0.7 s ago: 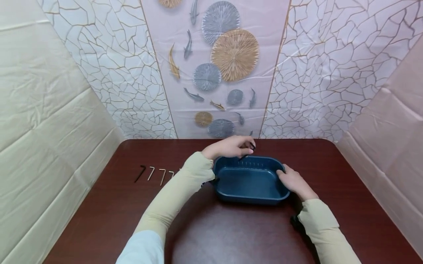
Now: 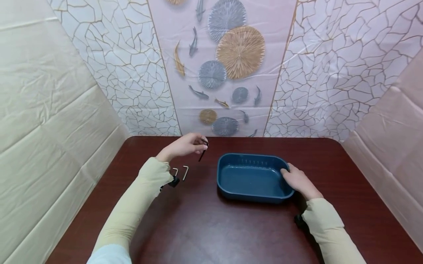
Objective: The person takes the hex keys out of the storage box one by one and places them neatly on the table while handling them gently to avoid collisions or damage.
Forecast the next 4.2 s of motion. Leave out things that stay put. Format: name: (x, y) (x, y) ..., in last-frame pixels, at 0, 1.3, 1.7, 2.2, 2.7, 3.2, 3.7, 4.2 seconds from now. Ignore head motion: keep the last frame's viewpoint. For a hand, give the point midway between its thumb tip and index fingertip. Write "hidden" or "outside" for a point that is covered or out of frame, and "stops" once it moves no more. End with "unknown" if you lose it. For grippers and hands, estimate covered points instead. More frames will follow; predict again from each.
black hex key: (204, 150) (200, 170) (201, 171) stops
left hand: (212, 146) (208, 167) (208, 167) (208, 169) (208, 168) (206, 168) (205, 172) (199, 173)

